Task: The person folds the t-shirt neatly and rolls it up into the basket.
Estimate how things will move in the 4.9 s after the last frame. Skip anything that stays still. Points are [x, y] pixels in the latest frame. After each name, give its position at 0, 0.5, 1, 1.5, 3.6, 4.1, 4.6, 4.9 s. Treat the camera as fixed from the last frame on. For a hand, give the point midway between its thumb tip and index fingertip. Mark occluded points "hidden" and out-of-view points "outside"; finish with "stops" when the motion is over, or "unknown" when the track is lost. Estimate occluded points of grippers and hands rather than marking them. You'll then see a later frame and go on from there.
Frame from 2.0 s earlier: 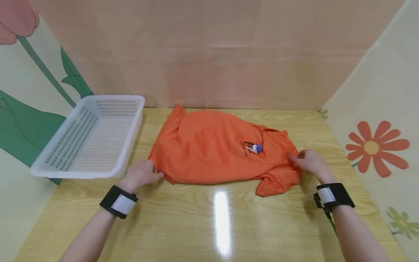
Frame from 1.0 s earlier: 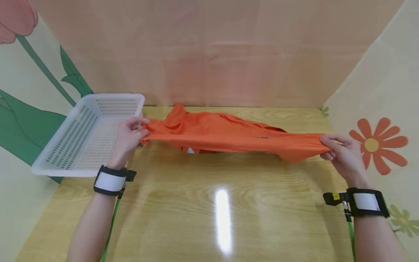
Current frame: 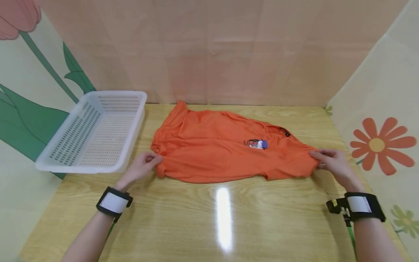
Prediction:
orange t-shirt: [227, 148] [226, 148] [225, 151] [224, 151] [246, 139] [237, 160] [236, 156] [232, 157]
left hand: [171, 158] [169, 161] [168, 190] [164, 193] [161, 160] unknown
right hand: [320, 154] [324, 155] [325, 163] [319, 165] [348, 157] [347, 189] [330, 174] [326, 174]

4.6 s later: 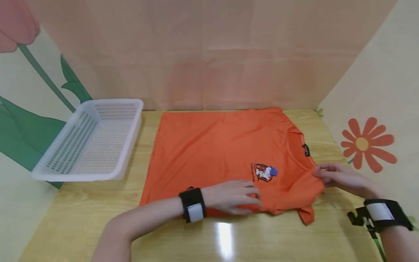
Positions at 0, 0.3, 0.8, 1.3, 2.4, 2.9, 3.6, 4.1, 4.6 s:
left hand: [268, 210] [299, 214] [303, 195] [315, 197] [306, 239] [311, 230] [254, 177] [202, 163] unknown

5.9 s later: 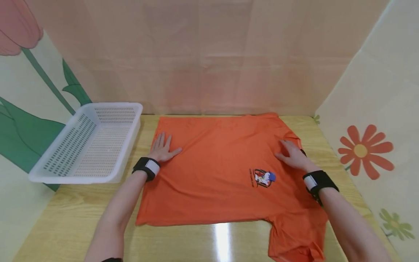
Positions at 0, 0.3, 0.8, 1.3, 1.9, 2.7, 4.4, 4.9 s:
left hand: [186, 141] [186, 143] [178, 139] [170, 133] [172, 136] [175, 216] [153, 229] [150, 228]
right hand: [288, 148] [286, 151] [289, 148] [281, 139] [281, 139] [314, 203] unknown

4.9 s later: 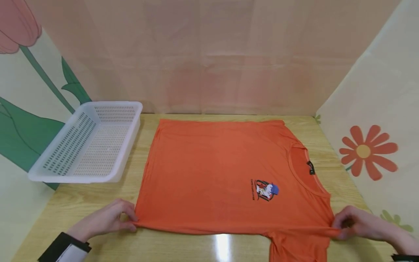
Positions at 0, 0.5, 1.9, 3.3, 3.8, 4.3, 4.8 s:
orange t-shirt: [234, 180] [234, 180] [233, 164] stops
left hand: [149, 229] [149, 220] [152, 169] [158, 163] [156, 162] [158, 159] [178, 175]

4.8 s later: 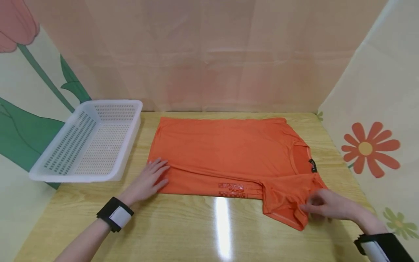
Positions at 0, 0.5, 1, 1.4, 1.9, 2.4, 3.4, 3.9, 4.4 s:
left hand: [179, 174] [178, 174] [179, 173] [195, 170] [272, 168] [290, 166] [254, 148] [266, 151] [261, 147]
right hand: [317, 210] [310, 198] [296, 144] [307, 157] [306, 176] [307, 176] [304, 170] [280, 142] [290, 137]

